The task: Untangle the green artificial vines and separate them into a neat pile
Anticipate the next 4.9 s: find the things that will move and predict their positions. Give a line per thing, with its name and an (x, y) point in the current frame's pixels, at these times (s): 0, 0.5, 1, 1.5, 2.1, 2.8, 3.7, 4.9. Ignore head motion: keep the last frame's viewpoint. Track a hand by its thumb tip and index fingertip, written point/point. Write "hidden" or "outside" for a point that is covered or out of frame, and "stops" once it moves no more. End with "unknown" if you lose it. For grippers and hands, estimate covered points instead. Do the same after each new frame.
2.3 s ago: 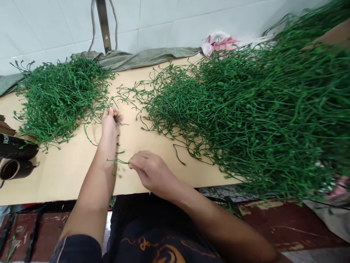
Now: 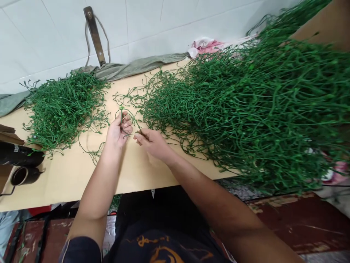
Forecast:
green artificial vine sprig: (127, 115) (126, 120) (126, 125) (100, 220) hidden hidden hidden hidden
green artificial vine sprig: (93, 153) (93, 153) (93, 153) (93, 153) (104, 148) (122, 98) stops
small bunch of green vines: hidden hidden hidden hidden hidden (142, 130) (140, 126) (132, 124)
left hand: (123, 113)/(126, 114) (118, 116)/(125, 114) (116, 122)/(122, 124) (89, 219)/(94, 222) (91, 172)/(97, 170) (140, 116)/(147, 120) (131, 114)/(144, 114) (124, 113)/(136, 112)
right hand: (134, 136)/(137, 142) (141, 128)/(142, 136) (145, 136)/(144, 139) (124, 161)/(121, 154) (116, 141)/(115, 142) (148, 123)/(144, 125) (153, 115)/(157, 112) (136, 129)/(135, 131)

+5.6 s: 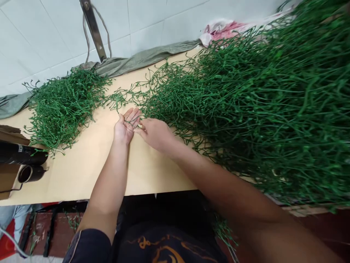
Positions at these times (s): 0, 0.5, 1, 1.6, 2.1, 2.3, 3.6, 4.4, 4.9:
small bunch of green vines: (130, 123) (128, 117) (138, 111) (131, 117) (143, 118) (142, 118) (141, 122) (136, 126) (140, 128)
left hand: (121, 113)/(134, 110) (121, 111)/(132, 114) (150, 129)/(151, 122) (135, 114)/(132, 112) (151, 130)/(146, 124) (141, 115)/(145, 120) (132, 110)/(135, 114) (124, 112)/(129, 116) (128, 111)/(133, 116)
right hand: (139, 127)/(143, 127) (166, 115)/(163, 119) (146, 108)/(146, 115) (136, 130)/(135, 127) (143, 106)/(145, 114) (143, 110)/(146, 115) (143, 115)/(144, 122) (156, 119)/(151, 128) (153, 116)/(151, 101)

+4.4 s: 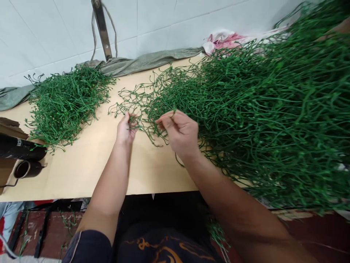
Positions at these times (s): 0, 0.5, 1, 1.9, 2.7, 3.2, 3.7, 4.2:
small bunch of green vines: (139, 126) (143, 127) (142, 127) (145, 135) (147, 135) (141, 134) (137, 136) (140, 136)
left hand: (128, 110)/(132, 115) (132, 110)/(136, 115) (135, 110)/(138, 113) (140, 110)/(142, 116) (136, 110)/(137, 115) (137, 109)/(138, 117) (129, 109)/(130, 116) (141, 115)/(135, 115)
right hand: (163, 117)/(157, 127) (157, 116)/(157, 101) (147, 125)/(146, 119) (153, 136)/(155, 139) (187, 101)/(200, 84) (143, 123)/(143, 130) (173, 115)/(170, 124) (179, 97)/(190, 96)

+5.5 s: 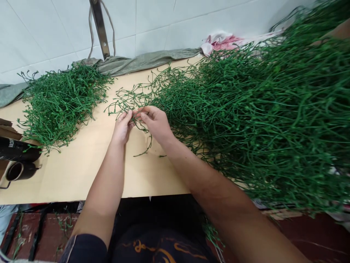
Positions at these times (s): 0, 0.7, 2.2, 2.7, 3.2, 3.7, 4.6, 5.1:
small bunch of green vines: (143, 131) (133, 135) (135, 140) (132, 139) (143, 121) (134, 132) (140, 144) (143, 141)
left hand: (132, 110)/(134, 113) (119, 110)/(120, 116) (131, 108)/(134, 119) (129, 107)/(133, 119) (133, 109)/(136, 112) (131, 112)/(132, 116) (137, 113)/(135, 121) (138, 111)/(138, 117)
right hand: (141, 114)/(139, 111) (148, 127)/(135, 131) (139, 134)/(138, 143) (137, 132)/(139, 141) (153, 112)/(151, 120) (138, 131)/(134, 139) (142, 117)/(142, 121) (143, 111)/(140, 118)

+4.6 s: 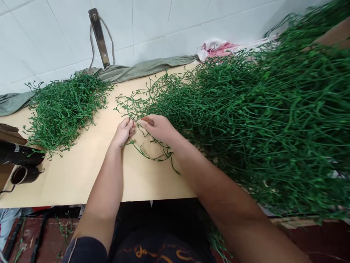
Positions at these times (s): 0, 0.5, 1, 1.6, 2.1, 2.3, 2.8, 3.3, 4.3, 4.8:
small bunch of green vines: (139, 148) (141, 145) (138, 147) (137, 149) (137, 150) (135, 150) (121, 137) (134, 149) (135, 152) (126, 142)
left hand: (135, 118)/(133, 126) (136, 117)/(136, 122) (126, 113)/(123, 122) (132, 114)/(133, 121) (138, 115)/(139, 127) (136, 115)/(138, 125) (115, 113)/(119, 121) (128, 113)/(131, 122) (141, 117)/(139, 125) (122, 115)/(124, 121)
right hand: (140, 122)/(141, 125) (141, 116)/(139, 123) (137, 124)/(134, 132) (161, 115)/(159, 105) (143, 117)/(143, 119) (140, 119)/(141, 123) (122, 152)/(123, 156) (160, 116)/(164, 109) (139, 129)/(138, 130) (128, 155)/(127, 160)

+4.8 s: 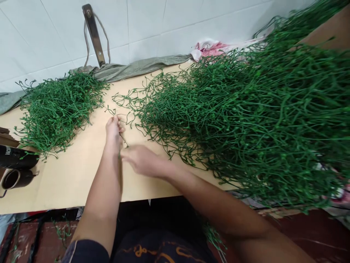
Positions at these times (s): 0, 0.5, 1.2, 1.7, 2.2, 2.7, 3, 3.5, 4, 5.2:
small bunch of green vines: (124, 141) (130, 152) (129, 152) (130, 152) (130, 152) (130, 154) (130, 154) (129, 152) (129, 155) (122, 155)
left hand: (119, 114)/(121, 120) (125, 114)/(128, 120) (130, 115)/(131, 121) (130, 115)/(130, 121) (125, 113)/(127, 121) (131, 114)/(133, 121) (136, 116)/(135, 123) (126, 113)/(126, 122) (132, 113)/(131, 125) (105, 113)/(109, 121)
right hand: (125, 155)/(126, 159) (146, 117)/(150, 109) (133, 124)/(135, 122) (134, 128)/(132, 128) (136, 137)/(137, 141) (172, 105)/(181, 92) (135, 129)/(137, 127) (127, 136)/(125, 141) (140, 121)/(139, 105) (195, 121)/(193, 108)

